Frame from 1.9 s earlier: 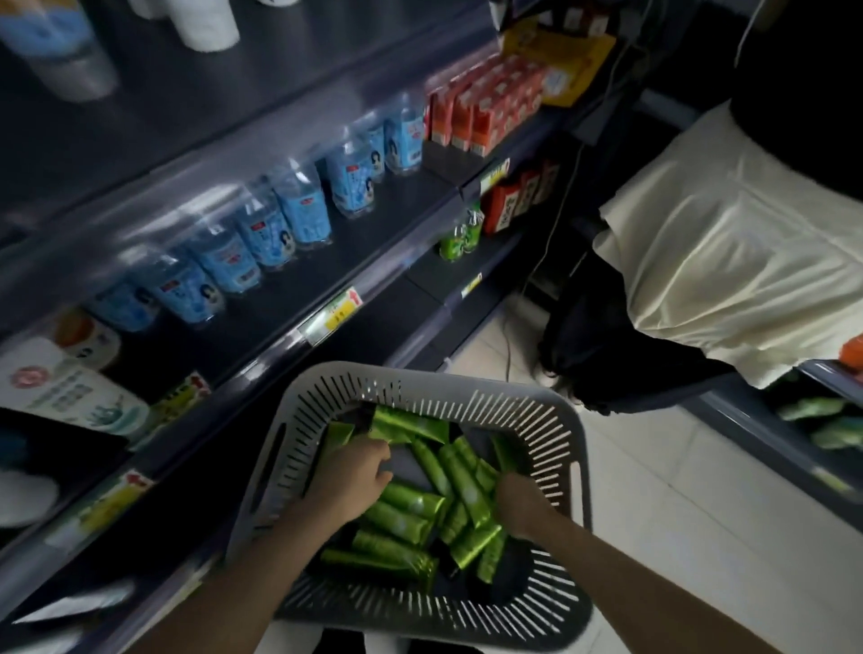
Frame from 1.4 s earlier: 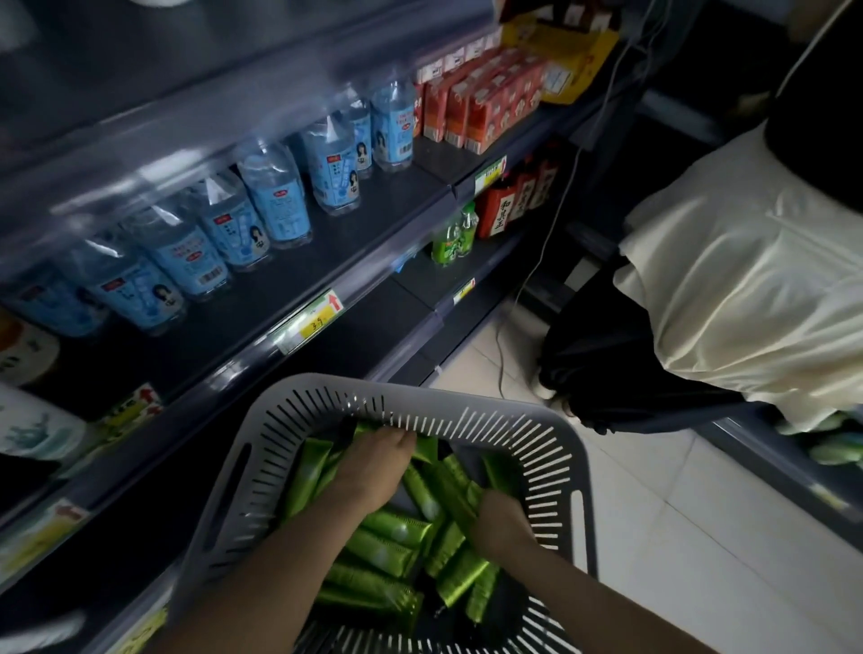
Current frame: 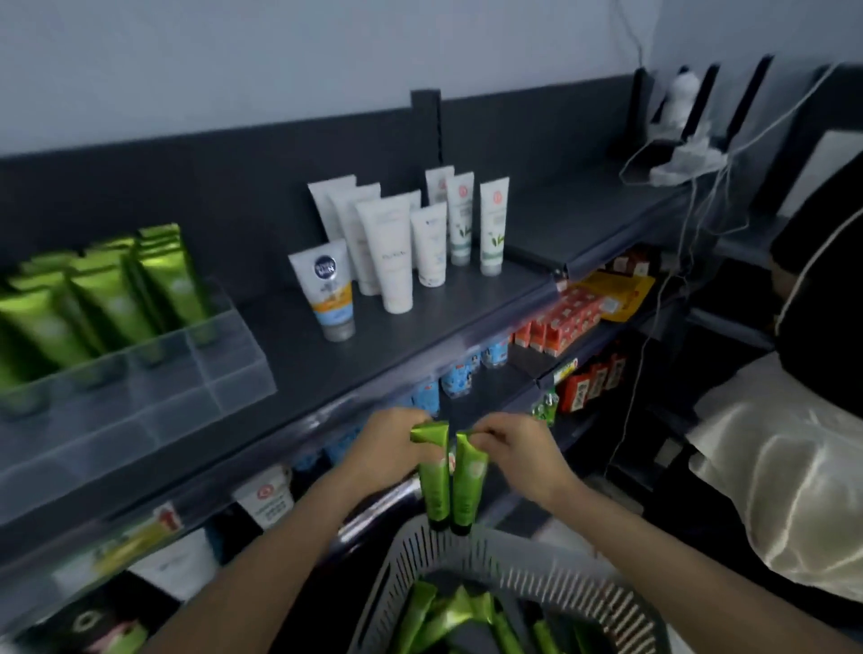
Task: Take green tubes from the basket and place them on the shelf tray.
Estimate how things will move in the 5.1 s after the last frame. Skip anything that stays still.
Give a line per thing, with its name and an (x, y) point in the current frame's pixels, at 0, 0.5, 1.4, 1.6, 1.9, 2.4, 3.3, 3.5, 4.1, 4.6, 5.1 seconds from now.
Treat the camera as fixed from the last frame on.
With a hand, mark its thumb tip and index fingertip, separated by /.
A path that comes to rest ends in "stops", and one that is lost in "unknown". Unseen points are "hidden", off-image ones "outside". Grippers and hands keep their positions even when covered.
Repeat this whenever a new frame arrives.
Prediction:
green tube: (434, 475) (227, 297) (118, 328) (106, 326) stops
green tube: (468, 481) (282, 300) (173, 304) stops
green tube: hidden hidden hidden hidden hidden (424, 610) (460, 603) (464, 613) (460, 577) (432, 476) (262, 335)
green tube: hidden hidden hidden hidden hidden (507, 642) (507, 642) (503, 643) (496, 599) (483, 516) (317, 348)
left hand: (438, 455)/(420, 453) (235, 273)/(200, 273) (119, 298)/(95, 271) (108, 282)/(77, 249) (205, 339)/(190, 308) (427, 512)/(426, 494) (455, 614)/(460, 589) (458, 611)/(458, 602) (463, 552)/(470, 545) (428, 449)/(439, 451) (275, 299)/(278, 289)
right hand: (472, 436)/(472, 449) (287, 242)/(283, 253) (162, 262)/(164, 260) (164, 255)/(175, 230) (252, 308)/(251, 288) (497, 531)/(492, 539) outside outside (514, 610)/(516, 622) (490, 496)/(500, 492) (313, 309)/(323, 314)

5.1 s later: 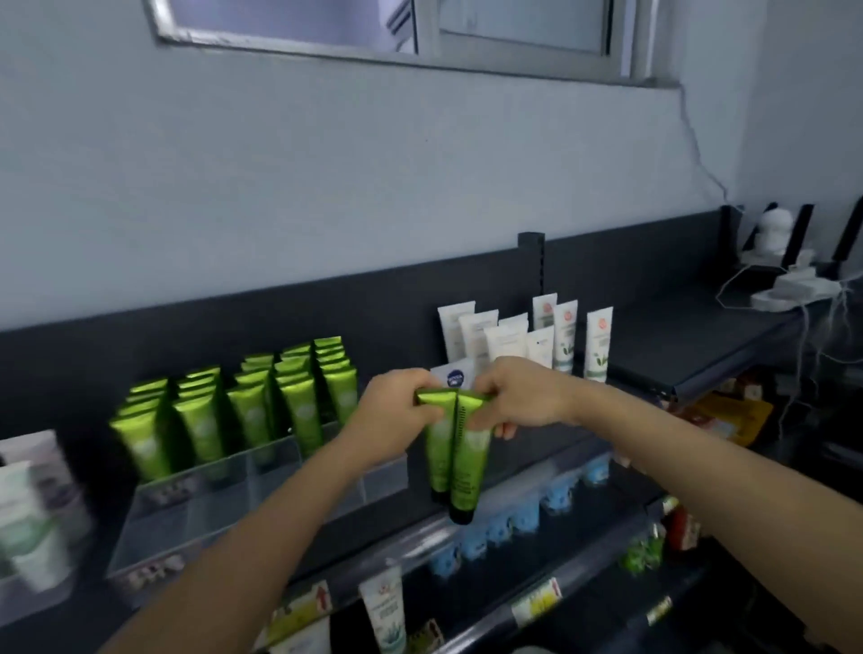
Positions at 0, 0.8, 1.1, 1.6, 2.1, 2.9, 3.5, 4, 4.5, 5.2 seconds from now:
green tube: (438, 442) (224, 413) (201, 429) (197, 455) stops
green tube: (469, 456) (258, 412) (255, 430) stops
green tube: hidden hidden hidden hidden outside outside outside outside (419, 442) (145, 448)
green tube: hidden hidden hidden hidden outside outside outside outside (455, 444) (203, 424)
left hand: (439, 412)/(442, 404) (228, 386)/(232, 371) (203, 399)/(203, 383) (237, 398)/(231, 369) (524, 585)/(518, 549) outside outside outside (412, 410)/(412, 409) (131, 415)/(138, 403)
right hand: (469, 422)/(476, 427) (258, 395)/(283, 387) (255, 412)/(269, 407) (279, 386)/(278, 368) (536, 576)/(534, 562) outside outside outside (459, 418)/(470, 415) (207, 399)/(226, 398)

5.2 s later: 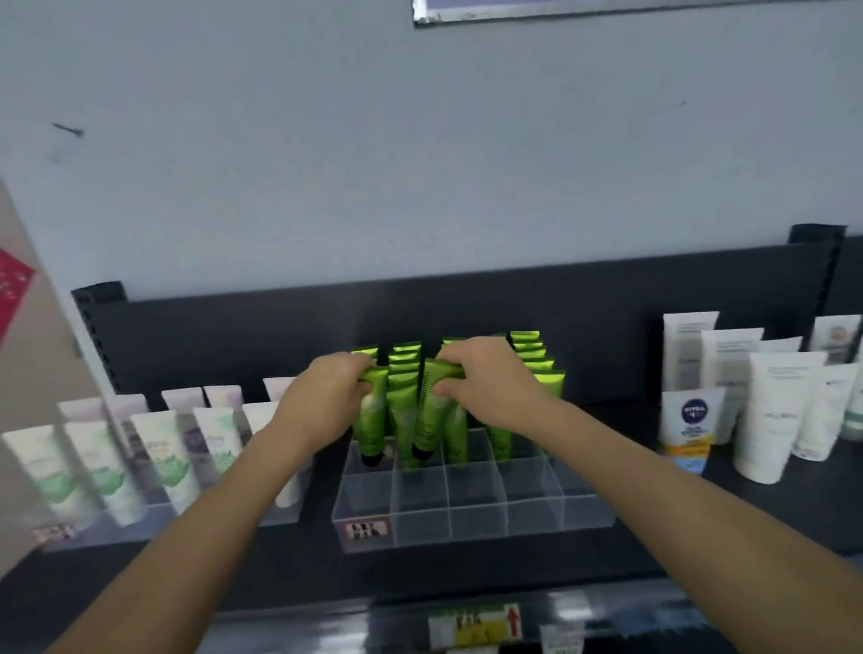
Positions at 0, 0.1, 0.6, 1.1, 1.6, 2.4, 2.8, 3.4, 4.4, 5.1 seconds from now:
green tube: (372, 415) (366, 424) (350, 423) (350, 400) (350, 400) hidden hidden hidden hidden hidden
green tube: (433, 410) (421, 416) (372, 428) (351, 437) stops
green tube: outside outside outside outside outside outside outside outside (734, 609) (455, 399)
green tube: outside outside outside outside outside outside outside outside outside (544, 401)
left hand: (364, 382)/(368, 371) (359, 395)/(365, 385) (331, 395)/(346, 375) (324, 415)/(331, 387) (639, 609)/(617, 581) outside outside outside (751, 590)/(713, 586) (467, 377)/(449, 361)
right hand: (431, 383)/(447, 384) (418, 389)/(431, 389) (366, 409)/(375, 406) (372, 430)/(368, 395) (655, 633)/(638, 610) outside outside outside outside (554, 407)/(562, 387)

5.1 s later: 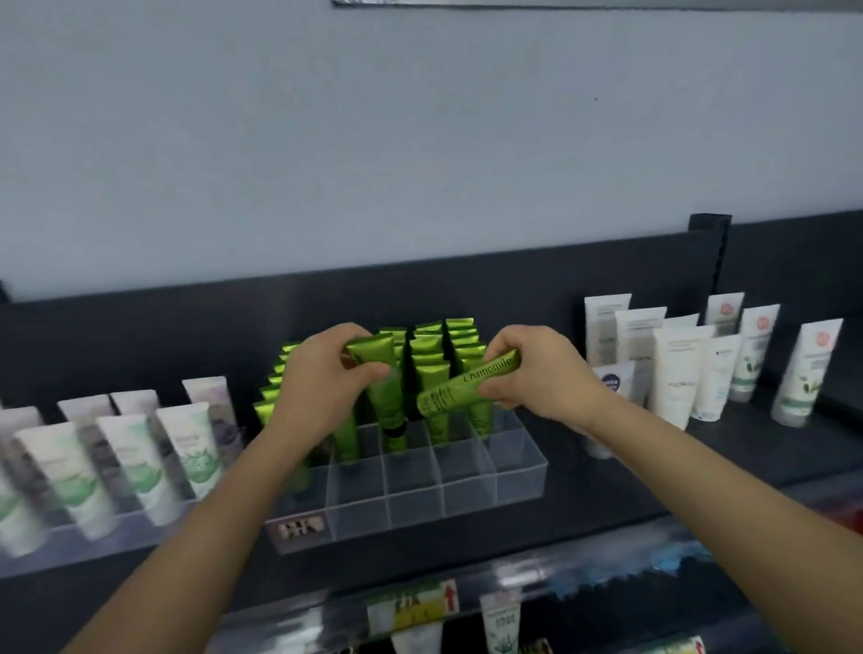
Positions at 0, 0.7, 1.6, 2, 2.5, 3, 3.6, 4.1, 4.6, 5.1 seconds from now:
green tube: (383, 388) (342, 438) (329, 422) stops
green tube: (468, 384) (390, 413) (411, 439) stops
green tube: outside outside outside outside outside outside outside (670, 604) (510, 399) (454, 385)
green tube: hidden hidden hidden outside outside outside outside (751, 604) (560, 404) (494, 387)
left hand: (395, 366)/(377, 350) (338, 410)/(338, 391) (601, 631)/(595, 569) outside outside outside outside (686, 595)/(676, 583) (520, 396)/(513, 386) (461, 379)/(459, 338)
right hand: (479, 389)/(486, 370) (395, 405)/(397, 381) (649, 619)/(652, 608) outside outside outside outside (755, 634)/(738, 610) (554, 423)/(557, 403) (491, 402)/(486, 367)

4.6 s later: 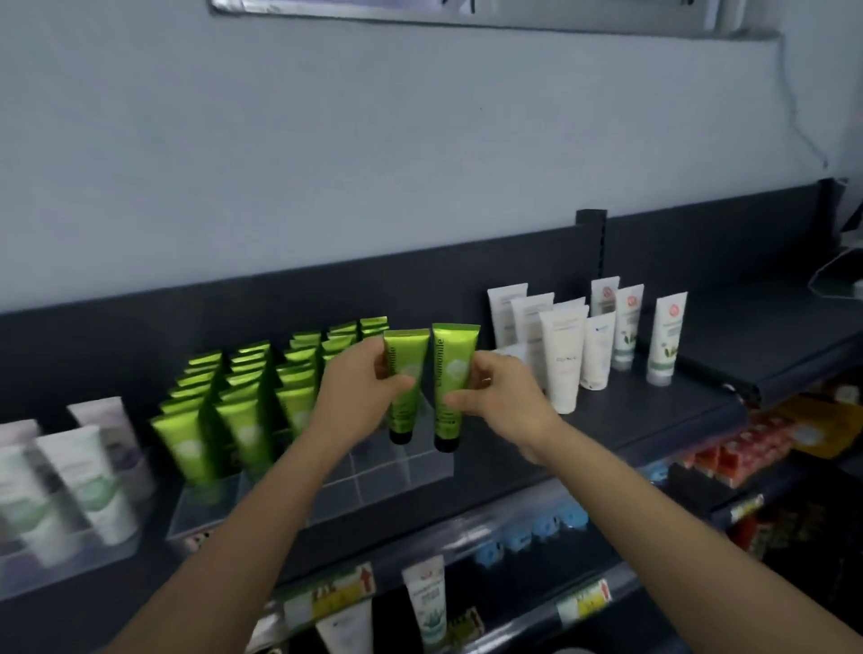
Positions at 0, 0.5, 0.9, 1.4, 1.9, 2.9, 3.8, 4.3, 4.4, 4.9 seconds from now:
green tube: (403, 384) (357, 378) (356, 404) (354, 407) (354, 407) (354, 407) (354, 407) (354, 407) (354, 407) hidden
green tube: (452, 384) (400, 377) (395, 393) (394, 396) (394, 396) (394, 396) (394, 396) (394, 396) (394, 396) hidden
green tube: outside outside outside outside outside outside outside (593, 653) (582, 596) (437, 412)
green tube: outside outside outside outside outside outside outside outside (650, 610) (475, 416)
left hand: (413, 380)/(406, 372) (365, 372)/(360, 333) (355, 376)/(343, 373) (364, 379)/(351, 350) (533, 562)/(530, 511) outside outside (588, 642)/(573, 625) (578, 585)/(559, 570) (446, 398)/(424, 383)
right hand: (445, 401)/(447, 383) (398, 391)/(390, 359) (398, 411)/(395, 395) (411, 406)/(417, 381) (574, 555)/(574, 528) outside outside (666, 629)/(665, 621) (647, 572)/(648, 565) (482, 375)/(480, 370)

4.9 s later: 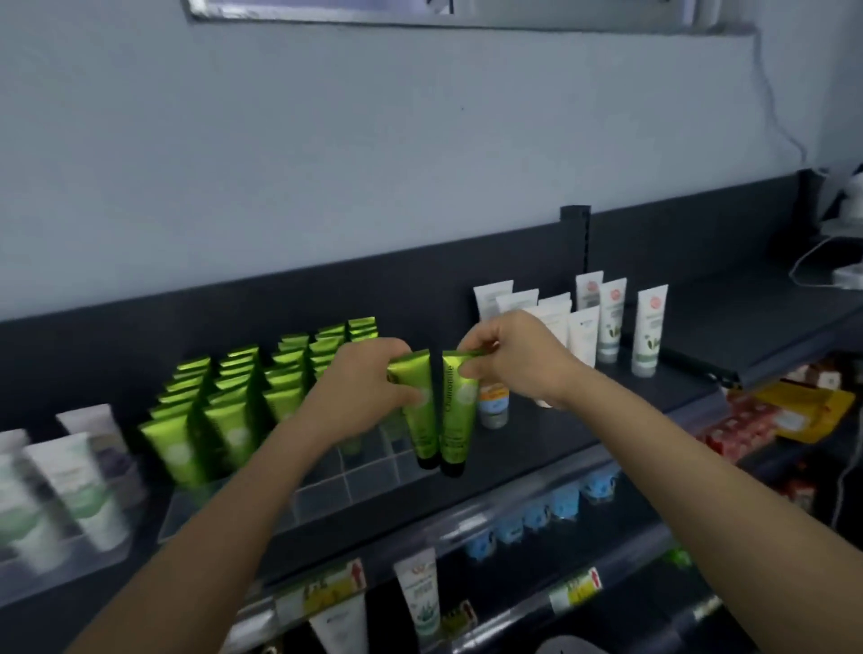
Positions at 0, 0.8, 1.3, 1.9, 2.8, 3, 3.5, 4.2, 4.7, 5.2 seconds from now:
green tube: (419, 409) (342, 422) (345, 425) (345, 425) (345, 425) (345, 425) (345, 425) (345, 425) (345, 425) hidden
green tube: (457, 411) (389, 407) stops
green tube: outside outside outside outside outside outside outside (525, 550) (286, 437) (221, 459)
green tube: outside outside outside outside outside outside outside (582, 545) (337, 432) (278, 444)
left hand: (429, 395)/(407, 381) (348, 409)/(337, 384) (366, 388)/(350, 350) (592, 619)/(584, 564) outside outside outside (522, 538)/(515, 526) (303, 407)/(286, 360) (240, 437)/(234, 412)
right hand: (464, 372)/(462, 367) (388, 377)/(384, 364) (404, 365)/(411, 349) (627, 604)/(624, 593) outside outside outside (580, 522)/(576, 516) (358, 410)/(369, 398) (288, 428)/(298, 388)

